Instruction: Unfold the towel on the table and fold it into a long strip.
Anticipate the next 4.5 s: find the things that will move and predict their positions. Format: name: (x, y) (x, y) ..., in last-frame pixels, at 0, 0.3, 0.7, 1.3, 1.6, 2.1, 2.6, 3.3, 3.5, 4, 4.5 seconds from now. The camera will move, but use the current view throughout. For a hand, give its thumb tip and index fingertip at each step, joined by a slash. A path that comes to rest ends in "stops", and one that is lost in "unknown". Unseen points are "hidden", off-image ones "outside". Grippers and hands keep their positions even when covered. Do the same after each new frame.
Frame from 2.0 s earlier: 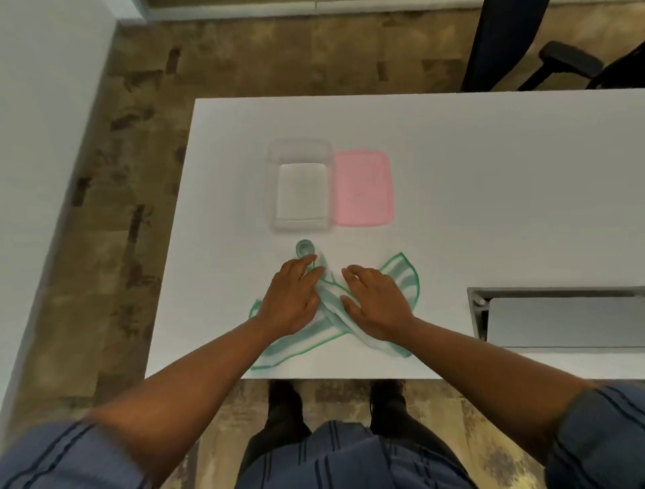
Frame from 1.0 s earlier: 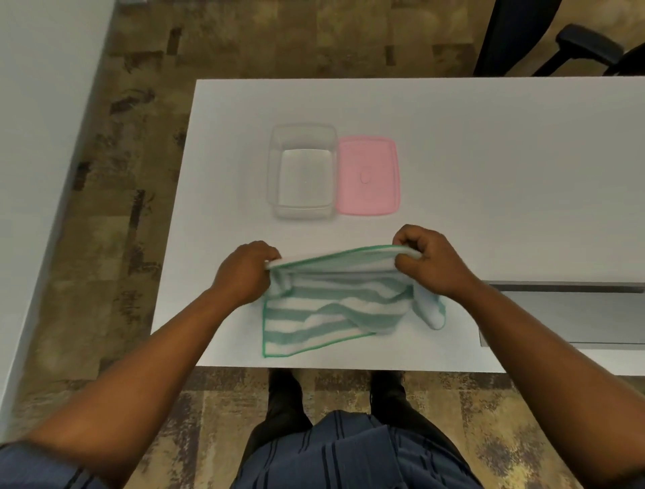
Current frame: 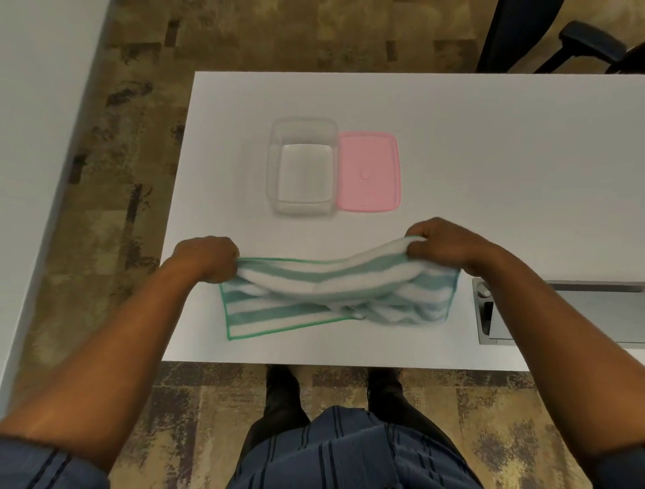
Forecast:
green and white striped towel: (338, 287) (332, 268) (331, 266) (333, 288) (333, 289) (336, 289) (333, 288) (336, 303) (337, 316) (338, 319) (331, 282)
left hand: (226, 267)/(228, 273) (232, 249)/(243, 228) (288, 338)/(284, 323) (262, 346)/(260, 342) (306, 322)/(304, 289) (296, 286)/(276, 263) (258, 250)/(259, 252) (249, 274)/(258, 274) (243, 284)/(254, 286) (285, 292)/(282, 280) (270, 245)/(268, 242)
right hand: (409, 253)/(412, 257) (419, 236)/(416, 221) (390, 323)/(393, 298) (423, 310)/(416, 296) (371, 322)/(378, 279) (364, 307)/(367, 256) (363, 298)/(366, 258) (423, 256)/(410, 248) (424, 291)/(411, 280) (394, 288)/(399, 268) (394, 251)/(396, 252)

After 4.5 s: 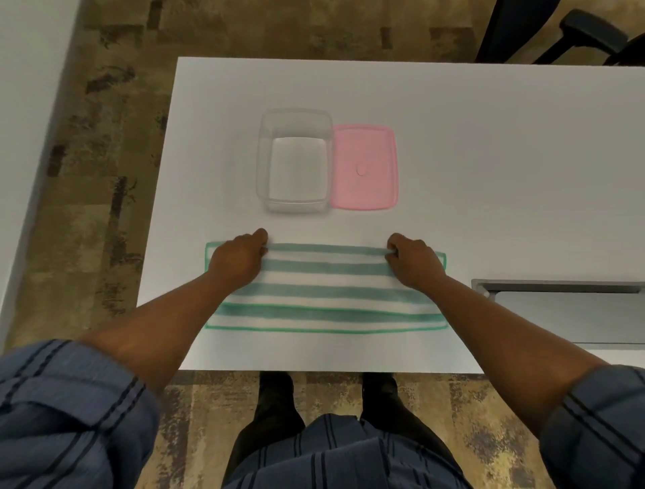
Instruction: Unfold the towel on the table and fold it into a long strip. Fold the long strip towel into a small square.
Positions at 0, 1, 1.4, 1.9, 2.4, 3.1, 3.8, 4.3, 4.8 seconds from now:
green and white striped towel: (326, 287) (328, 285) (328, 289) (329, 289) (327, 291) (327, 291) (335, 292) (376, 293) (396, 289)
left hand: (261, 247)/(259, 244) (224, 296)/(231, 295) (227, 318)/(239, 317) (234, 296)/(247, 287) (234, 312)/(238, 299) (215, 263)/(210, 269) (259, 266)/(252, 263) (386, 257)/(388, 252) (382, 301)/(387, 264)
right hand: (392, 253)/(394, 253) (426, 295)/(425, 295) (428, 318)/(423, 317) (428, 326)/(428, 321) (400, 305)/(414, 312) (387, 292)/(393, 265) (333, 278)/(327, 268) (388, 260)/(376, 257) (433, 263)/(426, 263)

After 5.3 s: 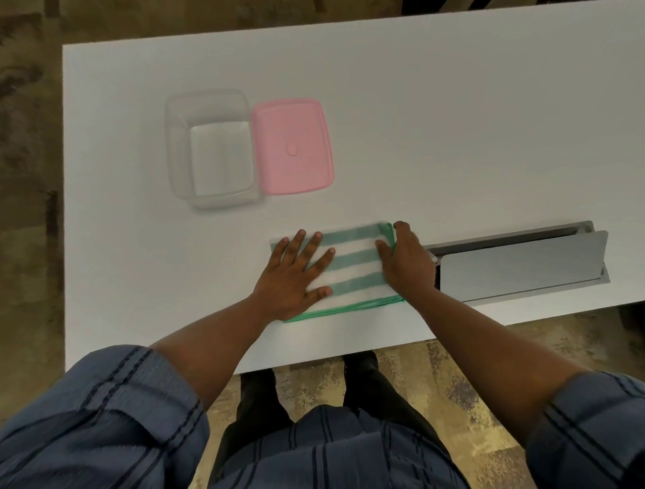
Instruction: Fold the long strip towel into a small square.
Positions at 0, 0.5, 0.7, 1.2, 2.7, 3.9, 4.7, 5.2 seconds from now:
green and white striped towel: (340, 270) (325, 273) (295, 271) (274, 272) (272, 271) (288, 270) (306, 267) (302, 267)
left hand: (326, 288)/(326, 250) (314, 296)/(318, 255) (280, 295)/(284, 253) (253, 293)/(243, 251) (254, 233)/(220, 225) (251, 256)/(261, 212) (280, 240)/(278, 236) (302, 269)/(290, 246)
right hand: (382, 241)/(395, 230) (341, 268)/(358, 233) (309, 267)/(327, 232) (304, 259)/(327, 227) (285, 264)/(280, 257) (290, 263)/(277, 254) (313, 246)/(309, 238) (303, 244)/(309, 225)

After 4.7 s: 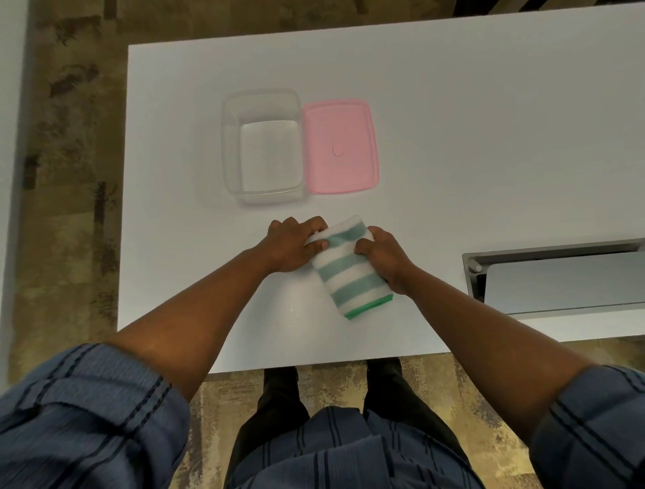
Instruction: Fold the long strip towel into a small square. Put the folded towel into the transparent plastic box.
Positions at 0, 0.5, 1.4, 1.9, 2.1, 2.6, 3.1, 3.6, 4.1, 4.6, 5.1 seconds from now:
green and white striped towel: (349, 267) (345, 266) (336, 268) (335, 268) (334, 267) (335, 266) (318, 239) (268, 138) (260, 136) (262, 145) (263, 146)
left hand: (325, 238)/(322, 234) (346, 269)/(335, 245) (336, 287)/(333, 242) (345, 278)/(337, 238) (322, 254)/(290, 232) (327, 263)/(316, 259) (303, 242)/(319, 224) (249, 128)/(239, 118) (246, 129)/(242, 103) (260, 150)/(251, 111) (255, 156)/(253, 125)
right hand: (358, 247)/(352, 238) (347, 244)/(353, 225) (340, 260)/(348, 227) (344, 260)/(351, 227) (352, 249)/(368, 220) (347, 254)/(353, 249) (330, 232)/(331, 223) (293, 129)/(292, 124) (280, 127)/(284, 101) (264, 124)/(278, 101) (276, 139)/(272, 116)

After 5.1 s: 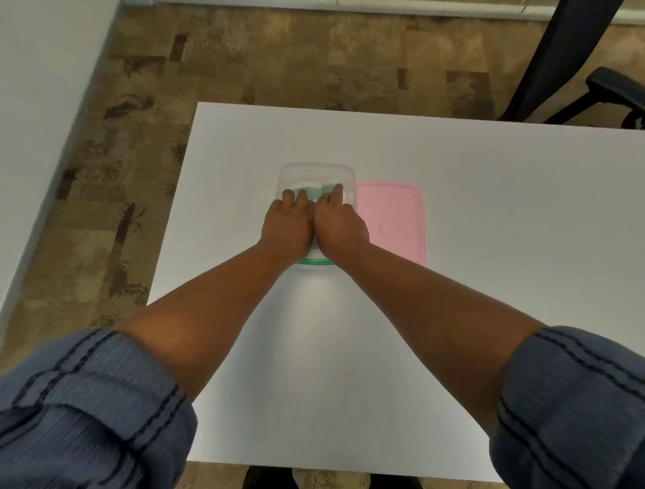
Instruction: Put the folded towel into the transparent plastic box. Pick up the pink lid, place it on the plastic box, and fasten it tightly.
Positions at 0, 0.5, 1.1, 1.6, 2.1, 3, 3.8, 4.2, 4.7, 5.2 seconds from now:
pink plastic lid: (390, 224) (390, 224) (390, 224) (390, 224) (388, 225) (390, 212) (369, 198) (327, 204) (319, 212) (322, 224)
transparent plastic box: (315, 216) (315, 216) (315, 216) (315, 216) (315, 216) (315, 216) (315, 216) (315, 216) (315, 216) (321, 231)
left hand: (306, 230)/(309, 200) (317, 256)/(316, 207) (316, 260)/(316, 208) (345, 230)/(343, 197) (401, 262)/(396, 246) (419, 200)/(420, 215) (339, 203)/(334, 179) (287, 202)/(288, 196) (273, 218)/(287, 219) (281, 222)/(288, 207)
right hand: (331, 219)/(330, 195) (316, 248)/(328, 207) (316, 257)/(326, 212) (373, 226)/(369, 205) (424, 250)/(428, 245) (417, 217)/(413, 211) (413, 215)/(420, 207) (360, 217)/(367, 201) (346, 223)/(353, 210) (365, 223)/(364, 226)

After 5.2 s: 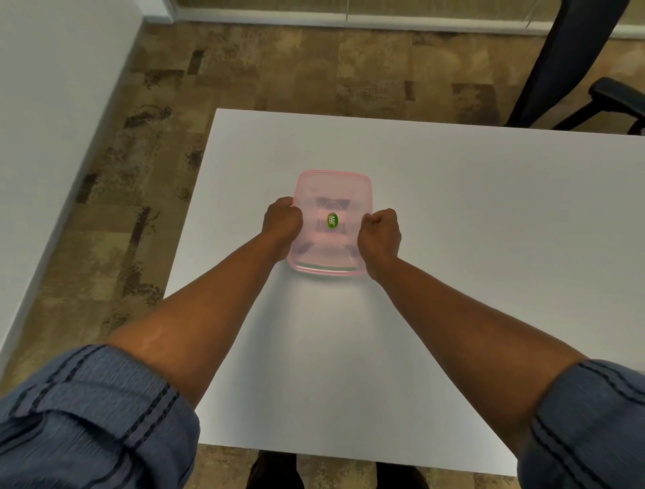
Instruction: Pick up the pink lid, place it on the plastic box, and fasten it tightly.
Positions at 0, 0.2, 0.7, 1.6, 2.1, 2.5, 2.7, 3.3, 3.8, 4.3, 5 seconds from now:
left hand: (293, 216)/(300, 203) (293, 190)/(300, 199) (300, 167)/(302, 184) (295, 168)/(295, 192) (300, 244)/(300, 237) (305, 247)/(295, 246) (300, 255)/(293, 251) (302, 251)/(292, 231) (329, 233)/(327, 204) (335, 232)/(324, 202) (292, 225)/(304, 217)
right hand: (372, 218)/(372, 221) (369, 216)/(373, 212) (365, 175)/(365, 190) (365, 183)/(370, 197) (366, 246)/(372, 246) (364, 251)/(372, 256) (364, 255)/(370, 269) (366, 253)/(370, 261) (345, 231)/(357, 206) (343, 228)/(359, 203) (361, 232)/(348, 231)

